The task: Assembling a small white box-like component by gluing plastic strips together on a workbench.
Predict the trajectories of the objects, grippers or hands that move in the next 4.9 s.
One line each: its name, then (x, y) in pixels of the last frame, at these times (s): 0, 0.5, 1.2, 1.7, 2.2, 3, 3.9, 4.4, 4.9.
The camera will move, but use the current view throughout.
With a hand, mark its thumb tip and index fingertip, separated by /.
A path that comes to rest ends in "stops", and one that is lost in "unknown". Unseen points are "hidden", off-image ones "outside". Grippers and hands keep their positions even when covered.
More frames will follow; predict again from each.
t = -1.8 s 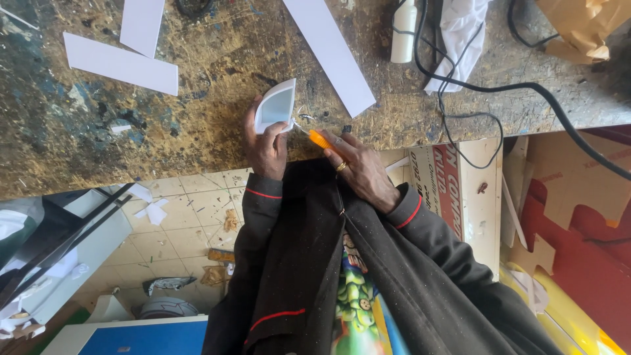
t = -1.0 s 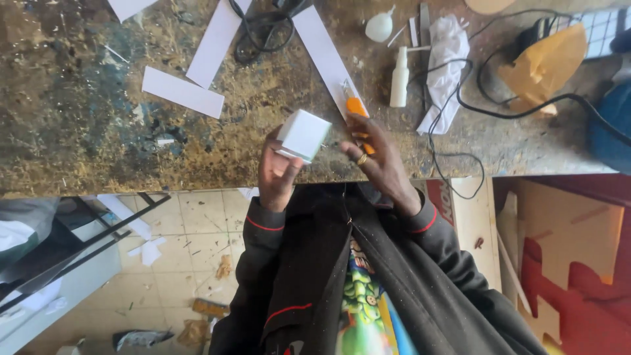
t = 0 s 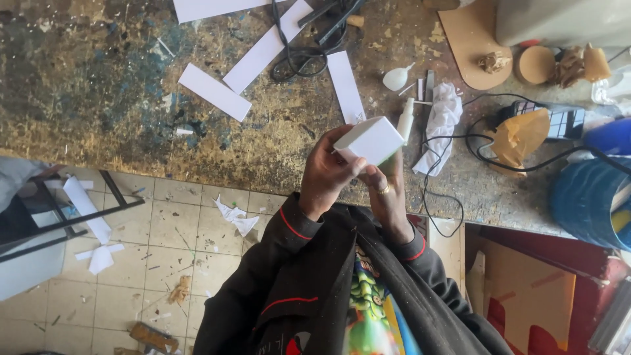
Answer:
white and green leaf-shaped box: (370, 141) (381, 152) (392, 160) (403, 161) (400, 158) (383, 211) (372, 206) (382, 173) (371, 178)
left hand: (363, 162)/(350, 127) (368, 178)/(360, 133) (378, 187)/(369, 150) (389, 189)/(389, 173) (392, 191)/(377, 147) (363, 224)/(358, 209) (370, 227)/(374, 179) (381, 211)/(385, 165) (373, 202)/(378, 157)
right hand: (372, 170)/(387, 127) (382, 185)/(403, 140) (390, 198)/(409, 151) (384, 203)/(410, 148) (380, 198)/(412, 132) (380, 247)/(378, 195) (374, 236)/(371, 199) (386, 201)/(395, 176) (387, 192)/(372, 169)

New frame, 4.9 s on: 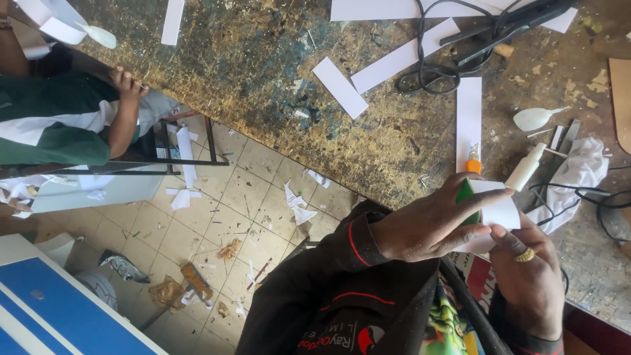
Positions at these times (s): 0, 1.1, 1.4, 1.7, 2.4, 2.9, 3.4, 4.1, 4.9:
white and green leaf-shaped box: (487, 209) (474, 217) (477, 218) (481, 219) (490, 219) (495, 218) (495, 221) (521, 224) (533, 226)
left hand: (487, 233)/(510, 190) (485, 244)/(504, 187) (487, 246)/(510, 194) (486, 248)/(511, 201) (488, 249)/(517, 207) (491, 250)/(521, 210) (495, 251)/(529, 215) (520, 249)/(531, 234) (527, 251)/(534, 236)
right hand: (497, 230)/(485, 201) (485, 232)/(475, 210) (487, 233)/(473, 218) (488, 231)/(476, 212) (497, 230)/(489, 206) (500, 230)/(494, 208) (500, 237)/(493, 213) (523, 232)/(516, 206) (519, 238)/(519, 217)

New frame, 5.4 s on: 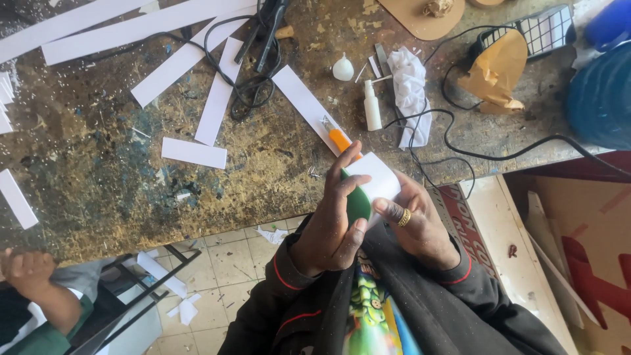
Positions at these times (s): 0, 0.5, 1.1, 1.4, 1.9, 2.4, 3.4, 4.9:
white and green leaf-shaped box: (370, 183) (388, 189) (419, 197) (409, 213) (404, 204) (358, 196) (322, 187) (331, 168)
crumpled white cloth: (410, 96) (410, 96) (410, 96) (411, 96) (199, 136) outside stops
left hand: (363, 220)/(372, 180) (386, 216)/(395, 179) (421, 197)/(425, 160) (409, 98)/(405, 73) (141, 153)/(124, 134) (304, 195)/(305, 159) (320, 205)/(319, 160) (336, 197)/(320, 146)
right hand: (371, 199)/(363, 177) (389, 200)/(378, 182) (419, 200)/(410, 180) (405, 220)/(403, 201) (409, 211)/(395, 187) (357, 197)/(350, 176) (324, 196)/(325, 171) (327, 192)/(328, 182)

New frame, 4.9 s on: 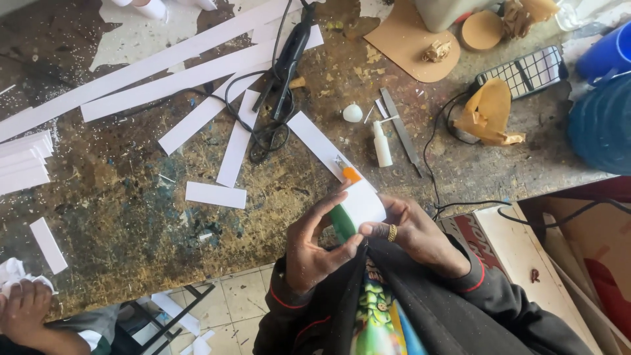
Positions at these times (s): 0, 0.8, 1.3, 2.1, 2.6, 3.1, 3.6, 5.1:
white and green leaf-shaped box: (356, 210) (314, 214) (310, 215) (329, 215) (330, 224) (333, 219) (337, 213) (344, 223)
small white spray bottle: (382, 146) (358, 152) (101, 202) hidden hidden hidden hidden hidden
left hand: (363, 237)/(346, 191) (310, 229)/(289, 193) (311, 236)/(284, 198) (334, 247)/(304, 204) (322, 255)/(300, 203) (327, 249)/(316, 203) (318, 238)/(314, 189) (319, 220)/(327, 193)
right hand: (353, 232)/(353, 222) (356, 159)/(364, 158) (234, 200)/(224, 196) (334, 234)/(340, 237) (337, 253)/(328, 242) (338, 240)/(347, 244) (343, 222)/(344, 224) (343, 209)/(356, 227)

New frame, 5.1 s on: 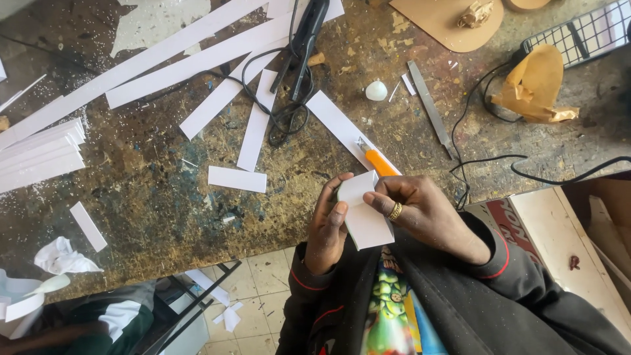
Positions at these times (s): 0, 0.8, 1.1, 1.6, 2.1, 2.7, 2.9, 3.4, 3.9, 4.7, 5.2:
white and green leaf-shaped box: (366, 210) (366, 208) (366, 209) (363, 209) (357, 205) (311, 242) (306, 250) (332, 255) (329, 264) (338, 220) (338, 215)
translucent glue squeeze bottle: (377, 91) (377, 91) (377, 91) (377, 91) (377, 91) (371, 93) (382, 142) (374, 270) (353, 284) (329, 228) (330, 223)
left hand: (339, 206)/(348, 178) (344, 208)/(348, 177) (346, 209)/(348, 178) (344, 211)/(343, 178) (333, 208)/(336, 176) (278, 229)/(330, 171) (278, 233)/(328, 177) (290, 249)/(323, 176) (295, 254)/(332, 187) (309, 210)/(348, 173) (311, 205)/(350, 172)
right hand: (364, 197)/(379, 216) (370, 191)/(388, 216) (373, 189)/(390, 215) (371, 194)/(374, 209) (374, 180)/(375, 201) (366, 104)/(382, 100) (376, 157)/(379, 138) (367, 279)/(366, 243) (342, 297)/(342, 261) (328, 237)/(327, 213) (331, 233)/(328, 208)

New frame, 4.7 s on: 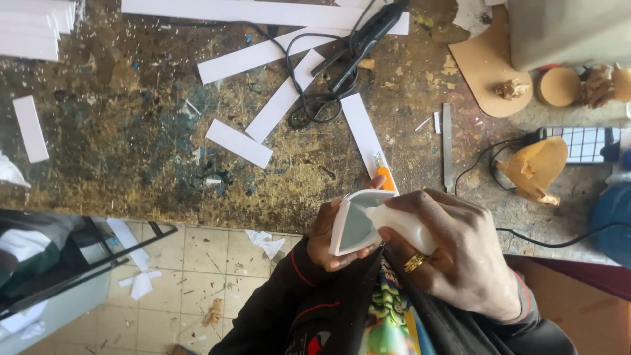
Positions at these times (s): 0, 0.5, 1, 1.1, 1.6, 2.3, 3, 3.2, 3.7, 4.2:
white and green leaf-shaped box: (359, 221) (360, 216) (363, 215) (366, 216) (343, 181) (330, 170) (269, 294) (273, 291) (356, 213) (412, 227)
translucent glue squeeze bottle: (402, 225) (400, 220) (412, 214) (420, 217) (451, 142) (432, 153) stops
left hand: (336, 201)/(381, 179) (339, 197)/(384, 179) (344, 195)/(384, 177) (344, 196)/(381, 175) (335, 209)/(299, 161) (286, 200)/(280, 138) (256, 299)/(258, 230) (264, 297)/(259, 228) (327, 242)/(324, 148) (399, 263)/(389, 184)
right hand: (387, 234)/(391, 211) (386, 231)/(390, 206) (394, 220)/(395, 200) (398, 217)/(407, 201) (437, 151)/(467, 136) (426, 156)/(443, 142) (420, 156)/(439, 144) (421, 157)/(443, 144) (419, 185)/(429, 174) (405, 253)/(399, 236)

